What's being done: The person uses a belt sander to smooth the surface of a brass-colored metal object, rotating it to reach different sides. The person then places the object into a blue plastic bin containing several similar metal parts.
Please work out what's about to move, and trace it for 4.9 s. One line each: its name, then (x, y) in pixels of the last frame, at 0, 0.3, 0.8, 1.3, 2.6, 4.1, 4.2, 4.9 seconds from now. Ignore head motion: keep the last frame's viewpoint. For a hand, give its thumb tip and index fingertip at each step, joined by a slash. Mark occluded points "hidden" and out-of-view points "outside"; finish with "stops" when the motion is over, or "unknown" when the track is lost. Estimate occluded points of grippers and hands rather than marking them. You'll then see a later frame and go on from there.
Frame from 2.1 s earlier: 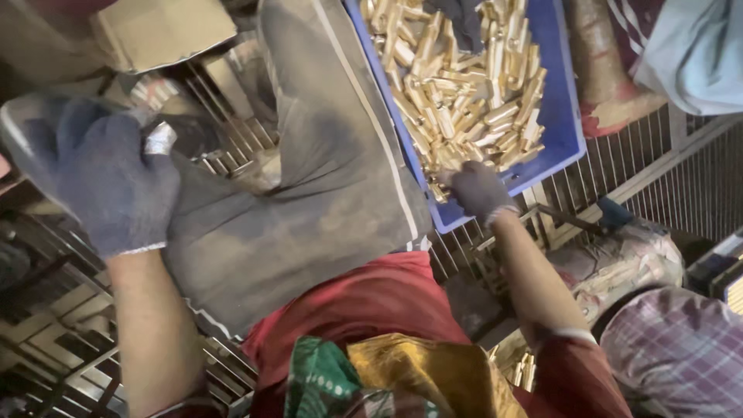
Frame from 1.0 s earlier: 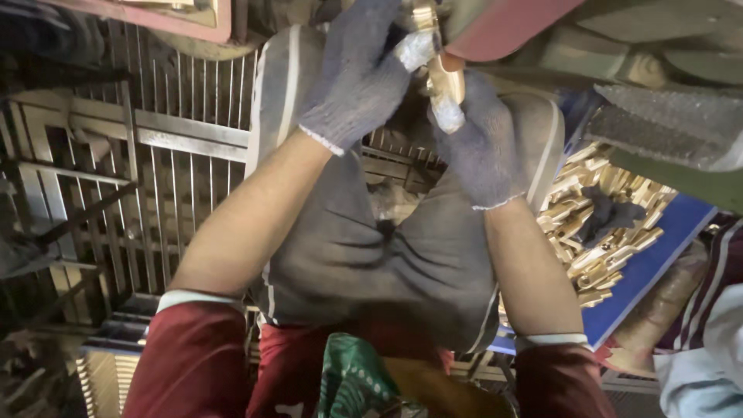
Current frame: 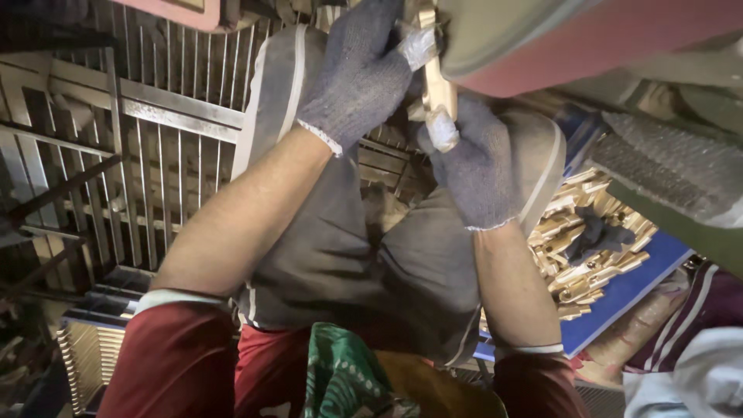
brass metal part: (435, 72) (433, 84) (431, 303) (435, 314) (466, 92) (456, 88) (471, 81) (471, 84)
left hand: (431, 39)/(414, 28) (425, 48)/(405, 43) (438, 277)/(478, 240) (424, 286)/(462, 262) (415, 79)/(430, 76) (408, 70)/(421, 46) (408, 87)/(425, 51) (415, 88)/(429, 48)
right hand: (435, 109)/(419, 114) (435, 102)/(412, 123) (363, 361)/(377, 333) (396, 357)/(457, 313) (485, 113)/(491, 87) (485, 67)/(483, 67) (503, 74)/(506, 66) (505, 76)/(503, 70)

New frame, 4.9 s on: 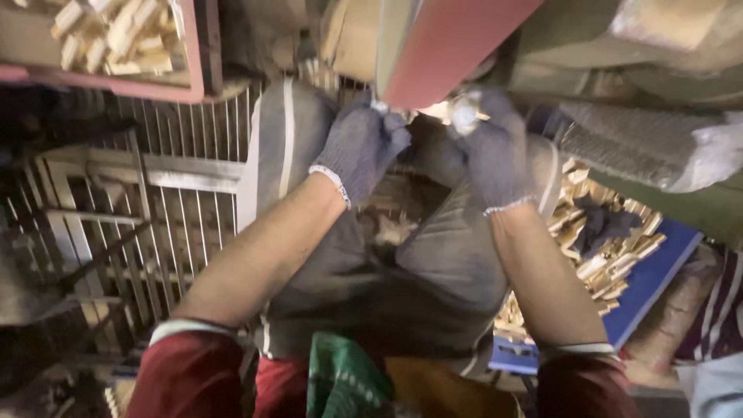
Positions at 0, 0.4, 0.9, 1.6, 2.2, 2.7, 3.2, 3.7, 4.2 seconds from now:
brass metal part: (432, 111) (433, 113) (429, 119) (428, 111) (426, 104) (422, 124) (422, 107) (420, 297) (440, 314)
left hand: (384, 123)/(391, 87) (385, 118)/(397, 97) (380, 133)/(386, 105) (373, 127)/(382, 93) (376, 118)/(384, 84) (371, 129)/(378, 97) (374, 121)/(381, 85) (384, 245)/(414, 236) (382, 290)/(418, 264)
right hand: (458, 100)/(458, 95) (461, 121)/(465, 112) (446, 121)/(454, 110) (450, 119)/(446, 101) (458, 112)/(459, 80) (453, 107)/(450, 89) (457, 92)/(455, 72) (420, 335)/(449, 285) (451, 333)/(482, 299)

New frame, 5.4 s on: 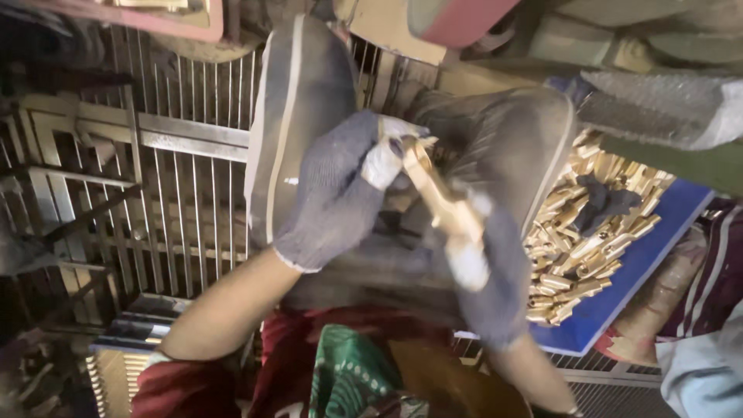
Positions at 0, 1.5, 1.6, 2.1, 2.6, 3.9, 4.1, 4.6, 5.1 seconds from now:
brass metal part: (439, 195) (433, 86) (432, 83) (420, 112) (415, 167) (416, 105) (399, 154) outside hidden
left hand: (391, 138)/(410, 140) (431, 63)/(433, 77) (427, 58)/(438, 72) (411, 78)/(419, 82) (414, 169)/(421, 147) (410, 83)/(427, 89) (398, 139)/(407, 128) (195, 27)/(160, 4) unknown
right hand: (462, 244)/(466, 196) (408, 111)/(403, 83) (405, 113)/(397, 88) (411, 98)/(398, 97) (390, 210)/(405, 163) (404, 101)/(395, 102) (379, 191)/(373, 177) (339, 165)/(346, 166) (332, 157)/(336, 165)

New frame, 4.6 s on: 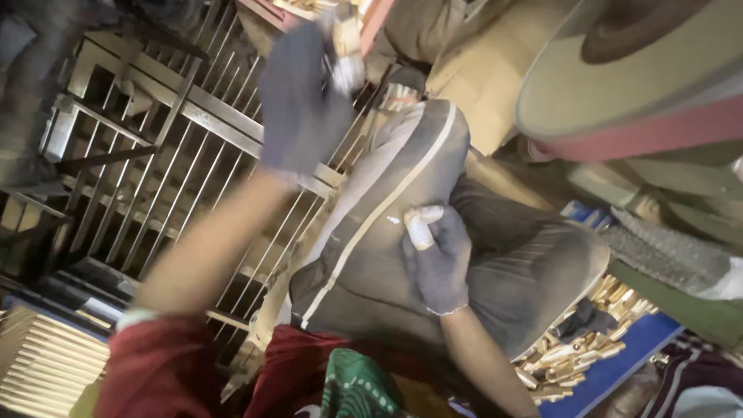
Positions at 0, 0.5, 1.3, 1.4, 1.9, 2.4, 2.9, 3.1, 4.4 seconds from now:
brass metal part: hidden hidden hidden hidden hidden hidden (570, 344) (517, 287) (519, 143)
right hand: (411, 218)/(416, 220) (411, 211)/(409, 217) (561, 344)/(557, 338) (536, 354)/(541, 355) (489, 368)/(511, 359) (516, 357)/(526, 361) (582, 377)/(593, 365) (530, 322)/(536, 287) (518, 168)/(498, 168)

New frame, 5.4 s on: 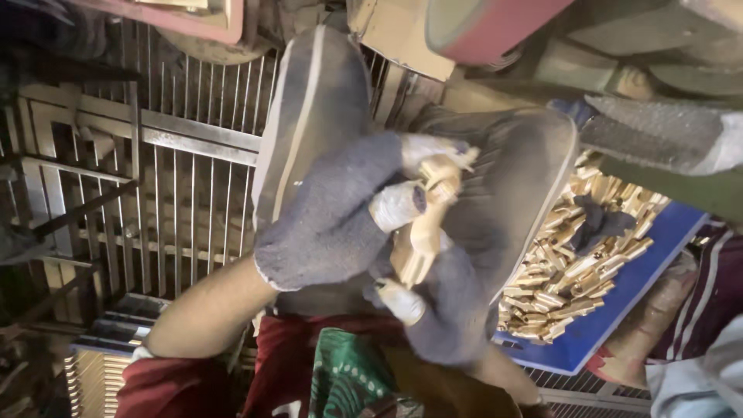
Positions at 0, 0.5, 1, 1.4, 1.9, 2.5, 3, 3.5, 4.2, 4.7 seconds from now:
brass metal part: (426, 223) (439, 277) (437, 246) (446, 219) (487, 63) (464, 57) (475, 60) (461, 53) stops
left hand: (419, 190)/(445, 152) (428, 255)/(469, 230) (420, 258)/(444, 207) (429, 232)/(439, 180) (422, 59)/(439, 49) (413, 43)/(428, 45) (411, 44)/(430, 34) (405, 32)/(423, 33) (408, 44)/(428, 28) (413, 51)/(432, 29)
right hand: (389, 279)/(397, 242) (400, 328)/(449, 274) (457, 302)/(454, 242) (452, 250)/(470, 204) (509, 80)/(539, 49) (488, 61)/(497, 43) (494, 59)/(513, 33) (485, 53)/(505, 4) (500, 50)/(500, 39) (494, 37)/(489, 33)

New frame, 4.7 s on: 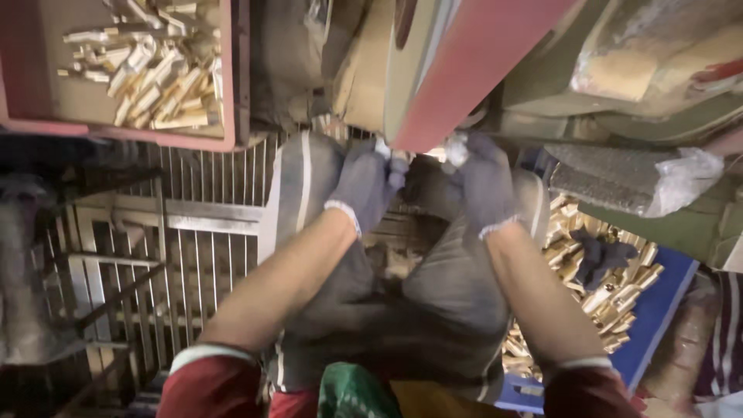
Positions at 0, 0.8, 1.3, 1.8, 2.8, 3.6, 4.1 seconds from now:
brass metal part: (427, 153) (439, 149) (427, 152) (420, 148) (416, 157) (426, 160) (419, 195)
left hand: (391, 152)/(403, 136) (393, 144)/(405, 132) (386, 151)/(400, 135) (381, 146)/(391, 130) (373, 148)/(384, 147) (383, 143)/(401, 146) (382, 179)/(399, 184)
right hand: (452, 139)/(451, 133) (460, 144)/(457, 140) (449, 156)/(456, 137) (445, 135)/(443, 125) (436, 158)/(435, 142) (444, 152)/(448, 140) (450, 223)/(452, 200)

